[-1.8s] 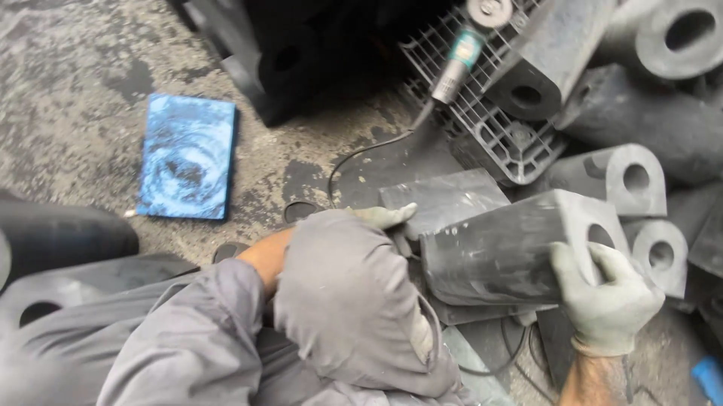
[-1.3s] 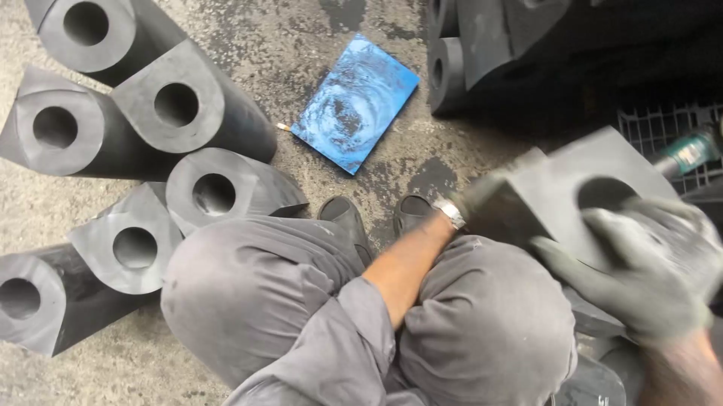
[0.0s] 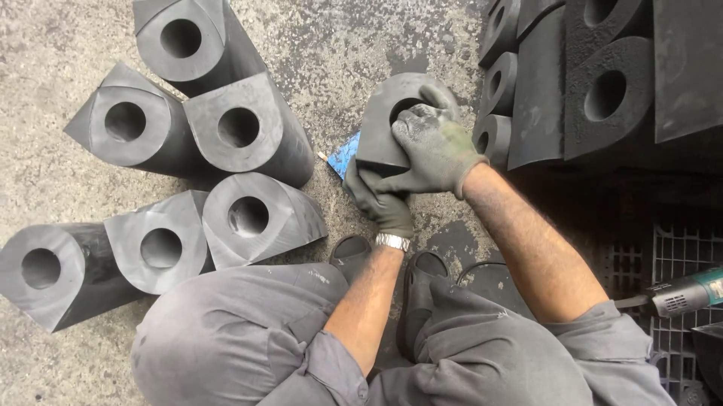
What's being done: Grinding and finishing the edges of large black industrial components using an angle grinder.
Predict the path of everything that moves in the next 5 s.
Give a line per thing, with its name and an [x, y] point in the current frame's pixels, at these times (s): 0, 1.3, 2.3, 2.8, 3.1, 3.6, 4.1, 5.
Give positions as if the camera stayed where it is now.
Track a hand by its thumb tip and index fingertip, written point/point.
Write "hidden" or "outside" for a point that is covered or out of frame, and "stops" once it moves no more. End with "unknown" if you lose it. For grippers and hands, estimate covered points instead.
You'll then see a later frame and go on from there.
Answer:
black D-shaped rubber block with bore: [398, 130] [434, 121] [454, 112] [443, 103] stops
blue rectangular pad: [348, 156] [348, 156] [348, 156] [348, 156] [348, 156] [348, 156] [348, 156] [449, 118]
left hand: [361, 170]/[352, 157] [413, 98]/[428, 50] [474, 97]/[477, 52] [394, 62]/[380, 46] [453, 156]/[458, 112] [430, 213]/[443, 181] [427, 146]/[428, 99] [443, 165]/[417, 137]
right hand: [378, 183]/[402, 128] [478, 177]/[462, 188] [420, 270]/[422, 264] [415, 265]/[417, 262] [416, 267]/[419, 265] [415, 271]/[421, 268] [417, 270]/[420, 267] [448, 143]/[474, 120]

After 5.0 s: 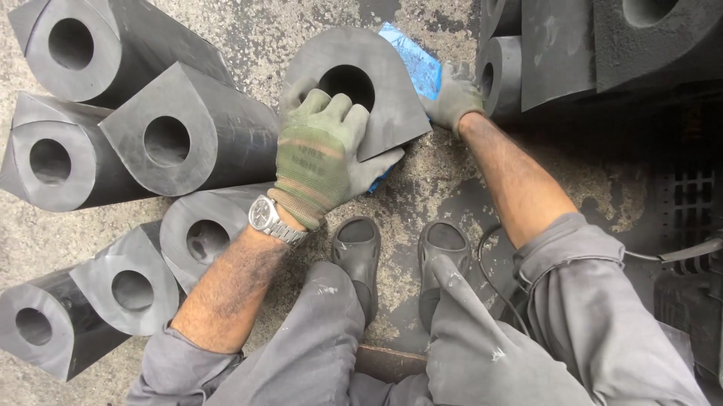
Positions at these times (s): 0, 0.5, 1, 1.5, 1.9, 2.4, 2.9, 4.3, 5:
black D-shaped rubber block with bore: [359, 96] [363, 80] [364, 89] [346, 83] [336, 80] [347, 89] [385, 97] [366, 101] [366, 101]
blue rectangular pad: [409, 79] [372, 161] [388, 145] [389, 170] [383, 169] [384, 159] stops
left hand: [397, 158]/[354, 129] [384, 140]/[346, 93] [373, 141]/[342, 82] [394, 146]/[351, 115] [386, 126]/[342, 94] [388, 144]/[346, 114] [399, 178]/[369, 133] [515, 339]/[519, 304] outside
right hand: [424, 101]/[454, 63] [370, 213]/[380, 207] [315, 170]/[317, 164] [346, 202]/[353, 196] [307, 178]/[315, 165] [366, 232]/[360, 208] [389, 241]/[396, 222] outside/[658, 309] unknown

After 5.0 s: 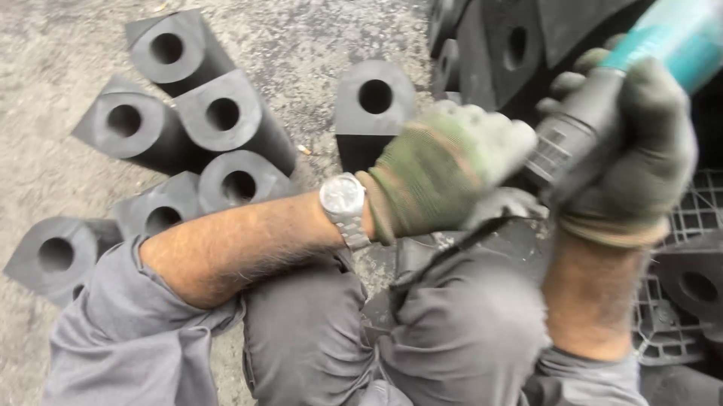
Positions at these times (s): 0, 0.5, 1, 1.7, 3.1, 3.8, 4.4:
teal angle grinder with green disc: [644, 68] [482, 96] [487, 96] [460, 156] [429, 156] [436, 148] [443, 145]
left hand: [533, 206]/[505, 150] [474, 239]/[439, 205] [484, 207]/[456, 188] [464, 201]/[484, 196] [431, 194]/[461, 181] [438, 194]/[463, 185] [441, 196]/[463, 185]
right hand: [641, 85]/[602, 72] [457, 133]/[456, 125] [461, 128]/[453, 115] [437, 184]/[455, 146] [413, 184]/[431, 141] [413, 172]/[432, 136] [418, 169]/[439, 137]

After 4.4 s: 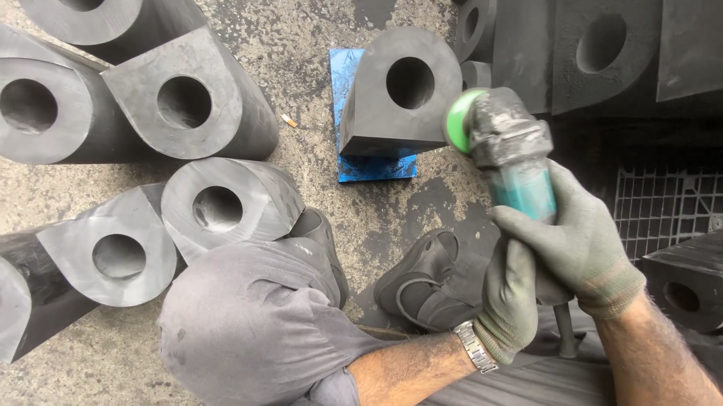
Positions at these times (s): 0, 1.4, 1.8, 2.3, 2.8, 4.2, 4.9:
black D-shaped rubber block with bore: [400, 94] [400, 94] [400, 94] [400, 94] [397, 81] [384, 83] [383, 76]
teal angle grinder with green disc: [520, 178] [476, 180] [599, 156] [534, 133] [494, 153] [477, 140] [433, 139]
left hand: [511, 246]/[527, 225] [496, 247]/[523, 219] [594, 267]/[543, 240] [393, 10]/[365, 12] [392, 16]/[389, 7] [386, 28]/[386, 17] [383, 25]/[383, 17]
right hand: [496, 217]/[519, 170] [467, 229]/[485, 159] [566, 181]/[574, 155] [507, 163]/[540, 122] [475, 189]/[506, 137] [456, 181]/[489, 122] [423, 181]/[454, 128]

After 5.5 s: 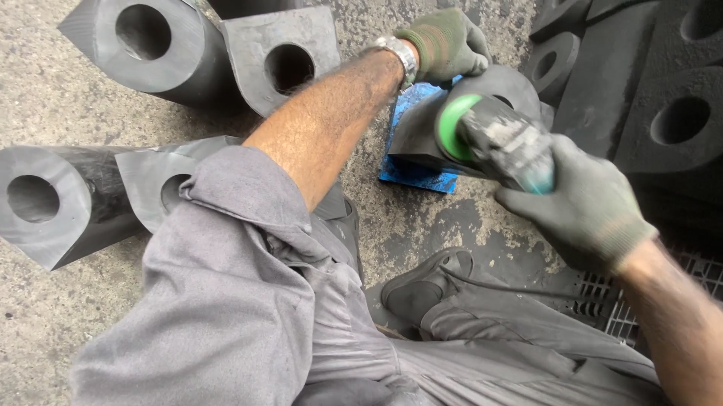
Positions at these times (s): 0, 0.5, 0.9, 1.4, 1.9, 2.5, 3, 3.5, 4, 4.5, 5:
black D-shaped rubber block with bore: [465, 111] [466, 110] [468, 114] [469, 118] [482, 120] [480, 137] [482, 140] [484, 142] [486, 140] [477, 137] [471, 134]
teal angle grinder with green disc: [520, 158] [530, 162] [531, 174] [551, 187] [578, 182] [609, 186] [571, 198] [588, 201] [576, 188] [562, 186] [529, 192]
left hand: [482, 66]/[484, 62] [485, 59]/[485, 60] [481, 65]/[482, 61] [476, 58]/[477, 52] [481, 63]/[478, 60] [473, 116]/[491, 76] [481, 112]/[494, 76] [481, 110]/[495, 74] [501, 88]/[497, 76] [493, 80]/[498, 72] [486, 78]/[488, 76]
right hand: [505, 201]/[542, 165] [512, 204]/[554, 166] [508, 215]/[544, 180] [530, 223]/[563, 187] [557, 217]/[592, 188] [578, 217]/[620, 180] [550, 232]/[587, 189] [559, 237]/[598, 193] [549, 226]/[587, 192] [538, 223]/[572, 188] [515, 228]/[548, 187]

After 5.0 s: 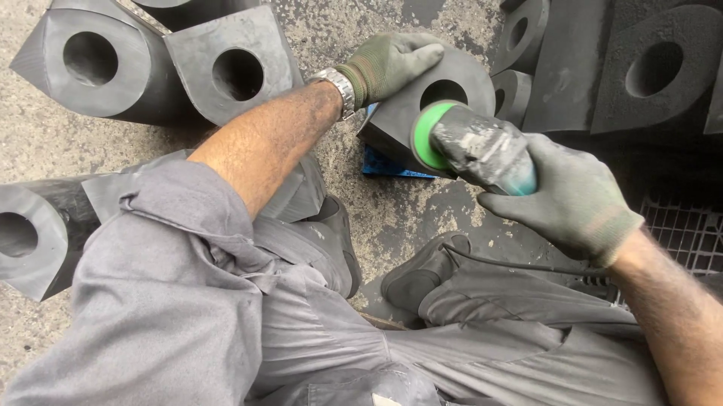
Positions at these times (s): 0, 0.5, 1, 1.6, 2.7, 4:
teal angle grinder with green disc: [497, 161] [496, 159] [581, 137] [542, 159] [546, 149] [591, 136]
left hand: [439, 49]/[444, 47] [434, 47]/[442, 46] [412, 102]/[410, 35] [432, 88]/[464, 43] [441, 67]/[461, 43] [411, 107]/[412, 40]
right hand: [485, 200]/[517, 154] [486, 202]/[514, 156] [548, 173]/[576, 137] [524, 201]/[556, 157] [531, 192]/[567, 148] [556, 175]/[591, 141]

